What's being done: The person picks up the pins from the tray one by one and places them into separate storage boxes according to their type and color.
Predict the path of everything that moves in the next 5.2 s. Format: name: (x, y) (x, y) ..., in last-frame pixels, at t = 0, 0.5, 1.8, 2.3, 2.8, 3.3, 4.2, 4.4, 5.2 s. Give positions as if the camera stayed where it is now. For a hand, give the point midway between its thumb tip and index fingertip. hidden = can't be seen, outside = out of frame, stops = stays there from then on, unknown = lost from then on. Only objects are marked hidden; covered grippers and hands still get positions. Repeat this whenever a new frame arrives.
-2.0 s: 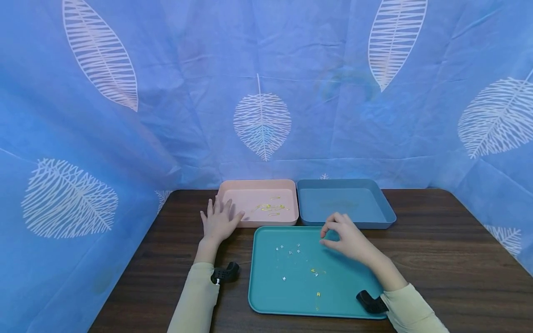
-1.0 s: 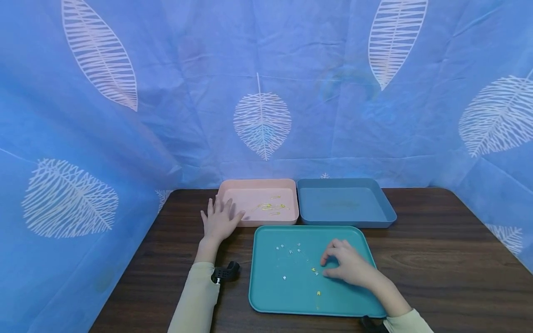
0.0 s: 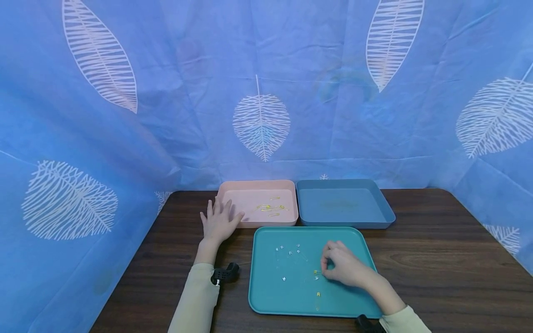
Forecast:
gold pin: (318, 272) (315, 261) (286, 220) (279, 204) (275, 197) (274, 197) hidden hidden hidden
right hand: (330, 273) (327, 261) (297, 223) (289, 206) (284, 196) (285, 195) (287, 198) (290, 202) (311, 225)

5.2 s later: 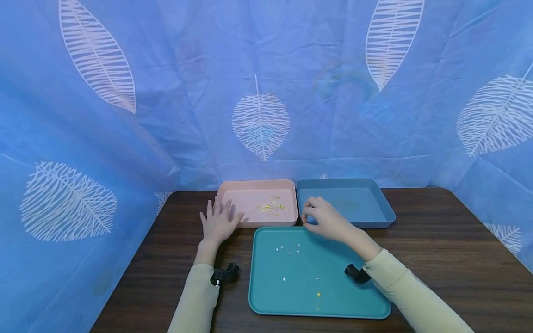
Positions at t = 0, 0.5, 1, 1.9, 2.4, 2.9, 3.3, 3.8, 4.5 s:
gold pin: (318, 298) (318, 298) (318, 298) (318, 298) (318, 298) (320, 298) (320, 299) (319, 297) (318, 268)
right hand: (311, 225) (322, 247) (325, 267) (330, 282) (323, 294) (325, 297) (327, 298) (328, 297) (326, 268)

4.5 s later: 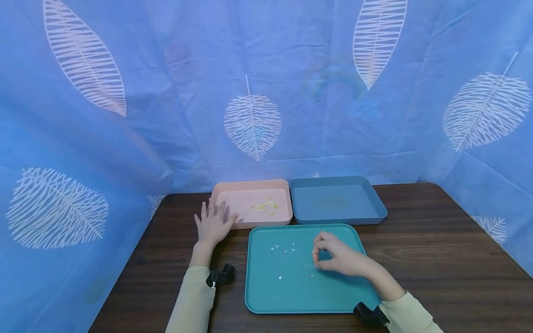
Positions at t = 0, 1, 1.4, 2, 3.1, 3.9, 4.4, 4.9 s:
gold pin: (312, 265) (288, 227) (284, 215) (277, 206) hidden hidden hidden hidden
right hand: (321, 265) (299, 228) (293, 216) (287, 208) (304, 211) (347, 207) (364, 201) (371, 201)

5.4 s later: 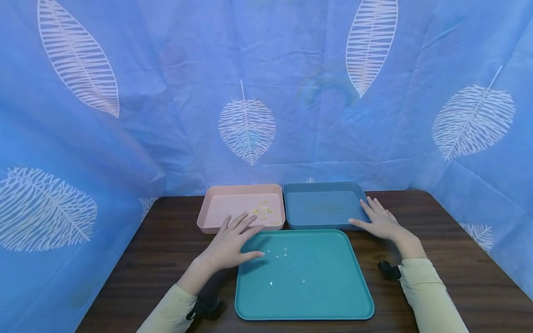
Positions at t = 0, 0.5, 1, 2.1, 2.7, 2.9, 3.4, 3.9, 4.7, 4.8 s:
silver pin: (270, 281) (270, 281) (270, 281) (282, 252) (298, 228) (304, 219) (311, 207) (309, 203) (300, 210) (300, 210)
left hand: (269, 240) (274, 273) (271, 280) (284, 253) (300, 229) (306, 221) (313, 208) (312, 203) (308, 209) (306, 211)

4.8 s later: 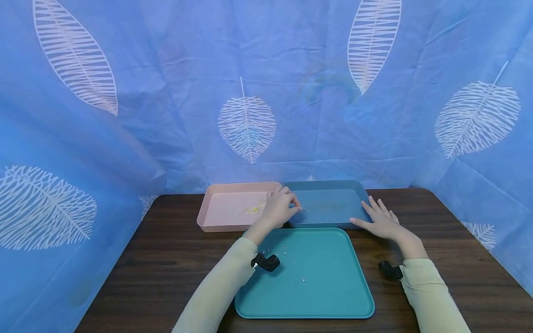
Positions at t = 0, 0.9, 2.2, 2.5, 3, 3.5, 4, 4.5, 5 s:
silver pin: (264, 254) (264, 254) (264, 254) (264, 254) (264, 257) (270, 251) (281, 243) (293, 230) (298, 218)
left hand: (306, 209) (279, 229) (269, 254) (267, 256) (266, 256) (271, 252) (282, 244) (295, 231) (302, 218)

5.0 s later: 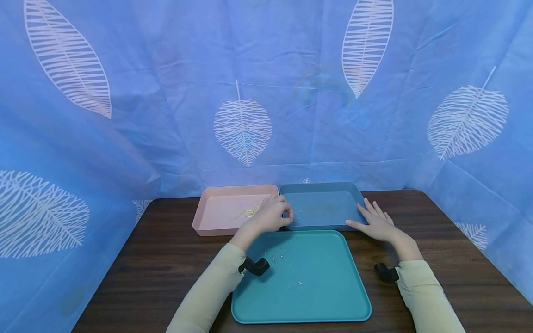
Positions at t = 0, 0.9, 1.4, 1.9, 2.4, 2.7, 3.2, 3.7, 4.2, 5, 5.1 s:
silver pin: (295, 220) (300, 208) (296, 212) stops
silver pin: (266, 254) (266, 254) (266, 254) (266, 254) (266, 254) (266, 254) (266, 254) (266, 254) (269, 259) (274, 253) (278, 252)
left hand: (298, 220) (304, 208) (302, 210) (295, 214) (285, 225) (280, 233) (275, 249) (274, 255) (272, 258) (276, 253) (277, 252)

